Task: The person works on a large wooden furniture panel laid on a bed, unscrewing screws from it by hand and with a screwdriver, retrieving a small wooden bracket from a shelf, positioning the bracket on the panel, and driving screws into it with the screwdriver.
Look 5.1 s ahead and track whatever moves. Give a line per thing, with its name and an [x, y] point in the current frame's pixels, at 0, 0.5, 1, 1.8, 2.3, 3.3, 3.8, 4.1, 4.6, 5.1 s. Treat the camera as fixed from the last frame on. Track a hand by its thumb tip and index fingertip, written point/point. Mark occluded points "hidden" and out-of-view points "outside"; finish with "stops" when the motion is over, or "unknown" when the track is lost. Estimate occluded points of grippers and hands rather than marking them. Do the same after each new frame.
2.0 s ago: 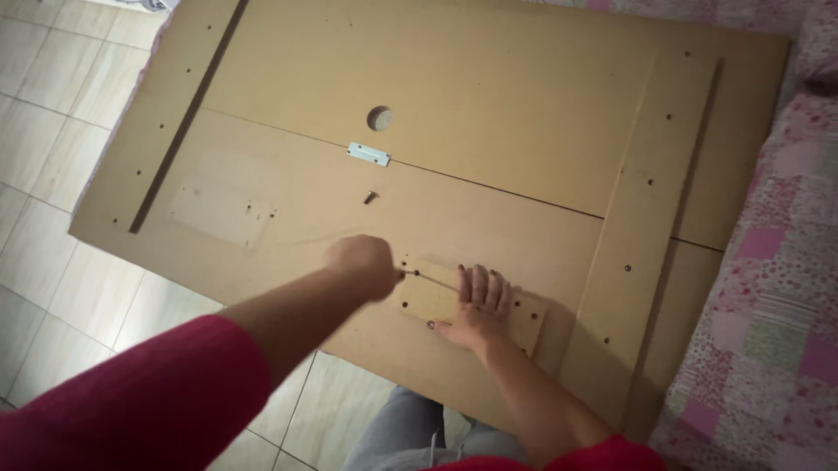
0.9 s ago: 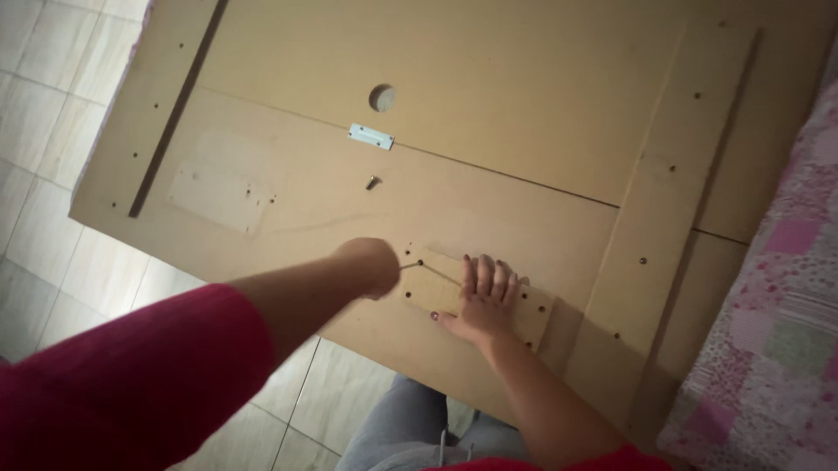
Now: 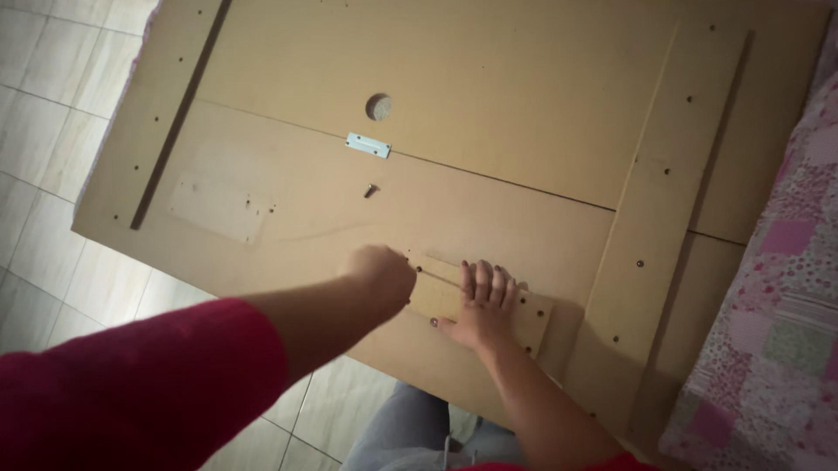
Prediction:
screwdriver with black and orange handle: [391, 275] [393, 272] [406, 269] hidden hidden [324, 325] [351, 314] [392, 314] [390, 331] [387, 333]
small dark screw: [524, 285] [524, 285] [524, 285] [524, 285] [524, 285] [377, 252] [460, 268] [592, 318] [555, 309] [553, 304]
left hand: [390, 295]/[384, 291] [399, 282]/[387, 289] [378, 293]/[379, 286] [385, 292]/[385, 289] [408, 279]/[408, 274] [322, 343]/[320, 329] [349, 330]/[346, 315] [390, 335]/[389, 316] [389, 351]/[388, 330] [386, 358]/[382, 337]
right hand: [436, 324]/[470, 263] [432, 319]/[468, 257] [433, 318]/[467, 256] [436, 318]/[470, 257] [442, 315]/[476, 255] [401, 255]/[404, 250] [478, 270]/[487, 271] [598, 317]/[601, 313] [555, 299]/[565, 301] [545, 292]/[562, 296]

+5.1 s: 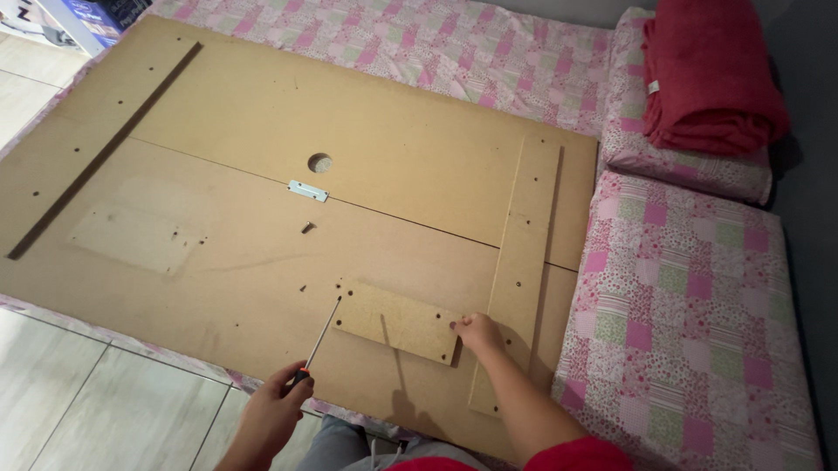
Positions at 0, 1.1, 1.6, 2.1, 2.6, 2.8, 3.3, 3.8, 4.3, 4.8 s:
screwdriver with black and orange handle: [310, 361] [371, 342] [356, 350] [359, 354] [420, 322] [429, 328] [432, 327] [433, 324] [466, 324] [468, 301]
left hand: [309, 383]/[303, 368] [363, 364]/[358, 345] [353, 369]/[347, 353] [353, 377]/[346, 353] [413, 332]/[411, 318] [421, 337]/[419, 325] [422, 334]/[422, 322] [426, 329]/[424, 318] [448, 332]/[467, 313] [475, 305]/[481, 279]
right hand: [447, 322]/[459, 326] [448, 330]/[454, 331] stops

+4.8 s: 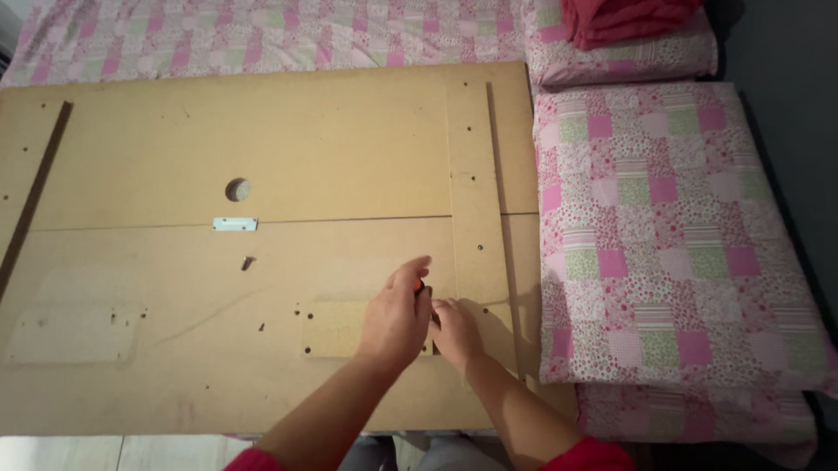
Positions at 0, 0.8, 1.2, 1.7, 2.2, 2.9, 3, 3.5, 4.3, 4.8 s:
screwdriver with black and orange handle: [420, 287] [419, 316] [419, 315] [419, 315] [395, 317] [394, 314] [388, 321] [416, 313] [409, 315] [408, 316]
left hand: [428, 288]/[427, 258] [405, 331]/[395, 332] [400, 327]/[401, 312] [386, 330]/[388, 321] [391, 313]/[370, 327] [389, 307]/[365, 320] [371, 338]/[358, 336] [396, 316]/[392, 311] [381, 326]/[386, 312] [401, 325]/[399, 313]
right hand: [427, 319]/[428, 306] [426, 318]/[424, 313] [412, 353]/[428, 294] [417, 359]/[434, 302] stops

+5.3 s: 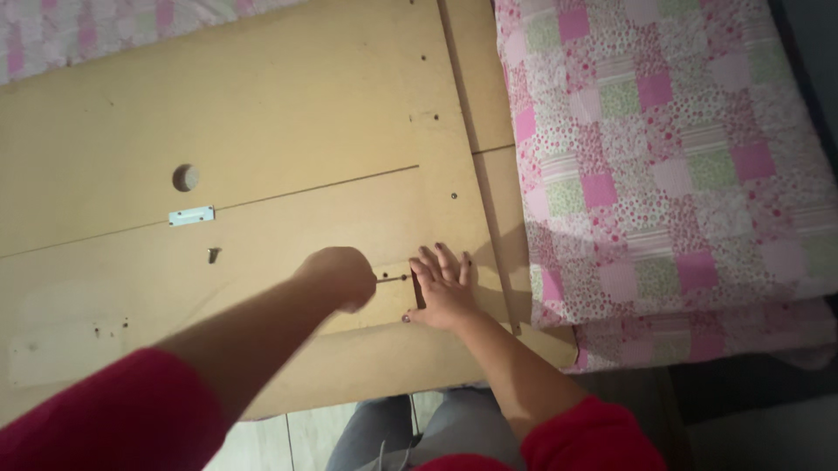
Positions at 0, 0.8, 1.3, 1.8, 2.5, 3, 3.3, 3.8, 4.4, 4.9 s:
screwdriver with black and orange handle: [382, 280] [387, 277] [370, 284] [400, 277] [425, 284] [446, 291] [445, 280] [450, 282] [420, 292] [441, 286]
small dark screw: [403, 277] [405, 278] [404, 277] [405, 276] [403, 277] [401, 277] [400, 277] [404, 277] [386, 279] [398, 280]
left hand: [363, 287]/[355, 288] [351, 298]/[351, 291] [367, 280]/[344, 292] [391, 290]/[385, 276] [418, 219]/[392, 181] [413, 324]/[416, 276] [419, 321]/[422, 275] [410, 333]/[416, 281] stops
right hand: [405, 322]/[415, 260] [406, 321]/[415, 260] [408, 320]/[416, 258] [409, 320]/[416, 258] [420, 282]/[417, 259] [450, 310]/[472, 293] [452, 305]/[468, 263] [457, 298]/[478, 292] [451, 319]/[430, 294] [445, 311]/[461, 258]

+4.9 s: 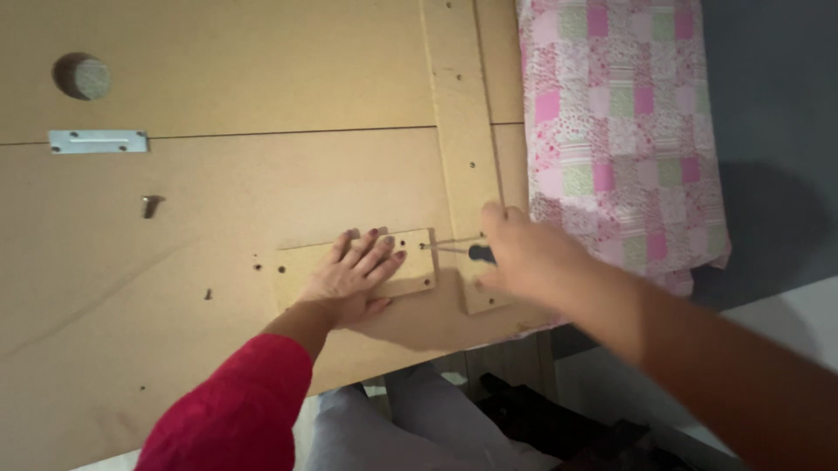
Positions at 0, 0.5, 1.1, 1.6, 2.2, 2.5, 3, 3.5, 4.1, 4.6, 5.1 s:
screwdriver with black and orange handle: [475, 253] [456, 252] [466, 260] [462, 246] [467, 243] [473, 240] [459, 250] [479, 254] [462, 239] [425, 246] [392, 253]
small dark screw: [423, 246] [422, 246] [422, 246] [424, 246] [423, 245] [424, 246] [422, 245] [423, 246] [424, 245] [410, 245] [398, 245]
left hand: [387, 303]/[399, 252] [390, 303]/[401, 252] [390, 303]/[401, 253] [388, 304]/[400, 253] [389, 305]/[401, 254] [387, 305]/[399, 255] [389, 304]/[400, 254] [388, 303]/[400, 254] [389, 301]/[400, 251] [473, 258]/[467, 195] [449, 270]/[442, 230]
right hand: [483, 277]/[496, 226] [465, 270]/[489, 258] [503, 286]/[482, 262] [473, 240]/[497, 234] [476, 259]/[494, 246] [471, 246]/[506, 236] [468, 274]/[476, 254] [512, 279]/[505, 257] [468, 240]/[497, 234] [461, 216]/[488, 193] [425, 223]/[401, 221]

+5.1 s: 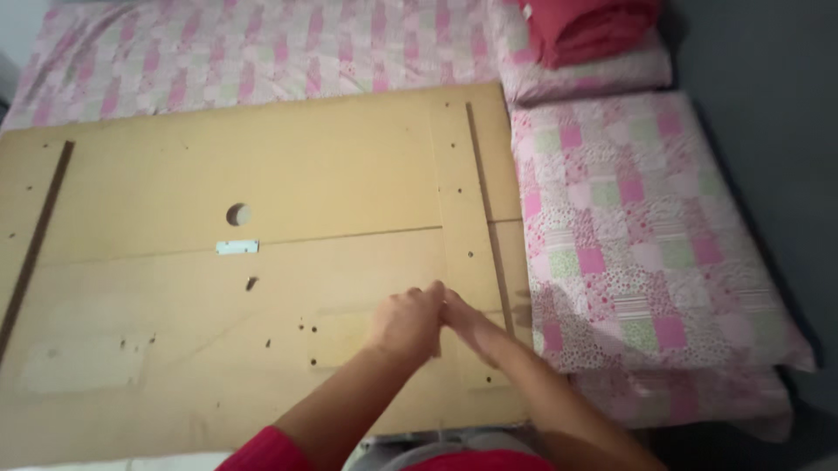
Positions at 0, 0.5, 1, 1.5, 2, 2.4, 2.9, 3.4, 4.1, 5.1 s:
screwdriver with black and orange handle: [406, 330] [389, 336] [381, 337] [395, 342] [390, 343] [389, 341] [406, 336] [392, 340] [402, 334] [408, 331]
left hand: [435, 342]/[429, 308] [366, 359]/[367, 349] [384, 343]/[366, 344] [375, 378]/[372, 369] [366, 371]/[364, 371] [378, 361]/[374, 366] [396, 371]/[389, 364] [374, 366]/[374, 368] [386, 343]/[395, 352] [382, 371]/[384, 364]
right hand: [431, 306]/[422, 306] [411, 361]/[444, 304] [411, 365]/[441, 305] stops

